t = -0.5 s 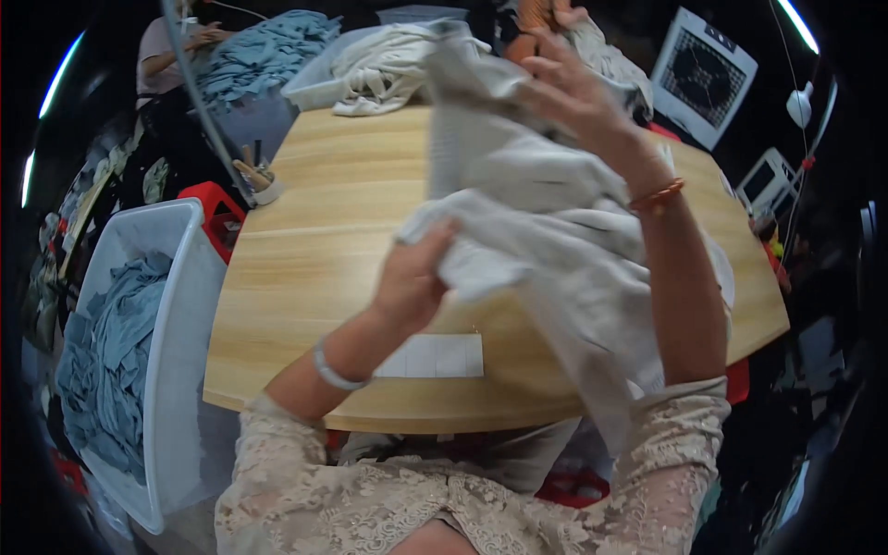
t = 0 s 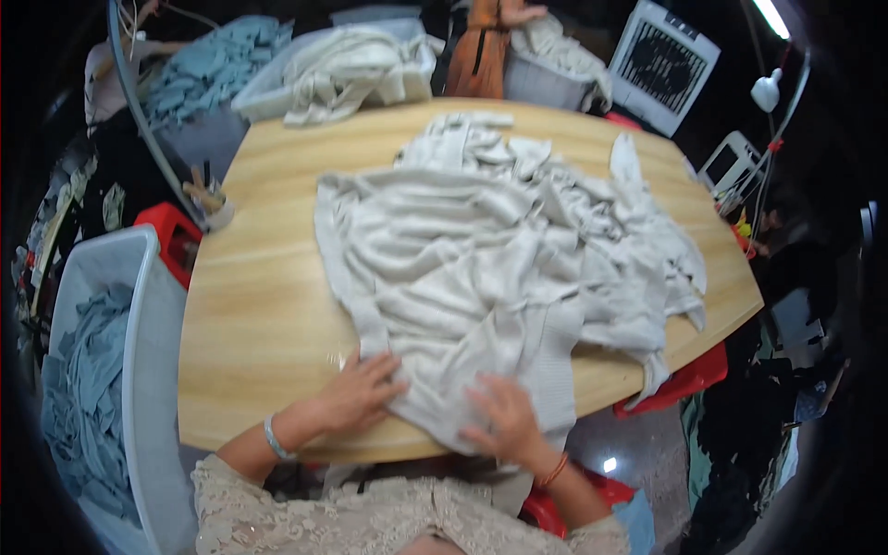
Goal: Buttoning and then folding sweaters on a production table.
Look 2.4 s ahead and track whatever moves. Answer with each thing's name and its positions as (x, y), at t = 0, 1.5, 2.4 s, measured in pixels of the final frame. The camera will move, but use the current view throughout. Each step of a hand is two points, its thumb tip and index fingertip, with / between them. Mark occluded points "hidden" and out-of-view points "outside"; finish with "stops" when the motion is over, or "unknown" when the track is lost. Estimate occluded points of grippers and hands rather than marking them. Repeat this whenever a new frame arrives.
off-white knit sweater: (455, 298) (452, 324) (496, 337)
left hand: (380, 412)/(404, 383) (319, 388)/(327, 383) (357, 344)/(365, 321)
right hand: (466, 431)/(470, 390) (650, 320)/(649, 315) (618, 359)/(629, 340)

